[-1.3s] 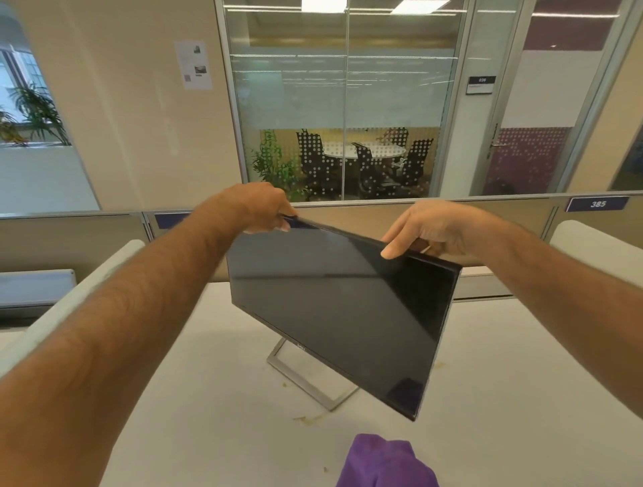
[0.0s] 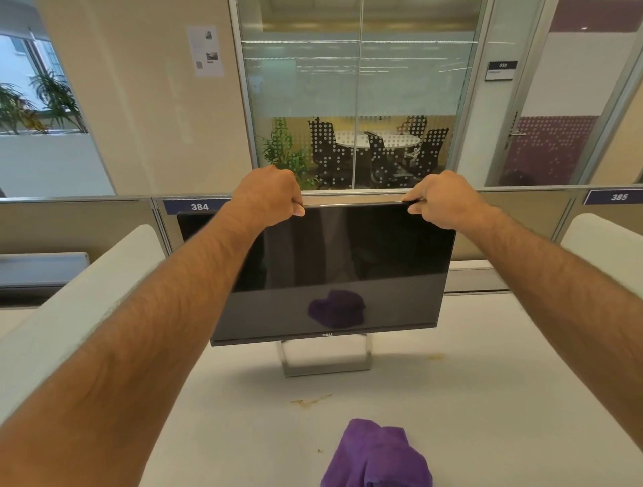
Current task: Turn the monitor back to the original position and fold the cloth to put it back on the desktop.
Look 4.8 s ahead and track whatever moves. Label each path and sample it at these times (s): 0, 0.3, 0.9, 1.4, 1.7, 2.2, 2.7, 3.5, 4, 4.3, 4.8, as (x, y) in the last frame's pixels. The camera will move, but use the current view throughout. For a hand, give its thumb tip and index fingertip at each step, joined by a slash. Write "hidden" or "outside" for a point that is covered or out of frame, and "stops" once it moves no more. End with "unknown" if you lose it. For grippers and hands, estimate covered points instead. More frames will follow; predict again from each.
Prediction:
purple cloth: (377, 458) (377, 458) (351, 471) (397, 333) (430, 333) (426, 339) (449, 393) (447, 418) (449, 427) (444, 428) (486, 433)
left hand: (302, 207)/(299, 199) (303, 207)/(299, 201) (307, 370)/(293, 352) (303, 420)/(277, 384) (304, 420)/(279, 384) (304, 420)/(278, 384) (366, 404)/(343, 383) (407, 426)/(415, 409) (436, 445)/(430, 422) (408, 383)/(405, 382) (478, 437)/(443, 379)
right hand: (411, 207)/(405, 196) (414, 213)/(408, 195) outside/(350, 461) (401, 353)/(396, 330) (439, 361)/(438, 332) (440, 373)/(431, 340) (446, 365)/(434, 382) (456, 387)/(436, 396) (439, 392)/(432, 405) (442, 384)/(435, 390) (488, 393)/(480, 392)

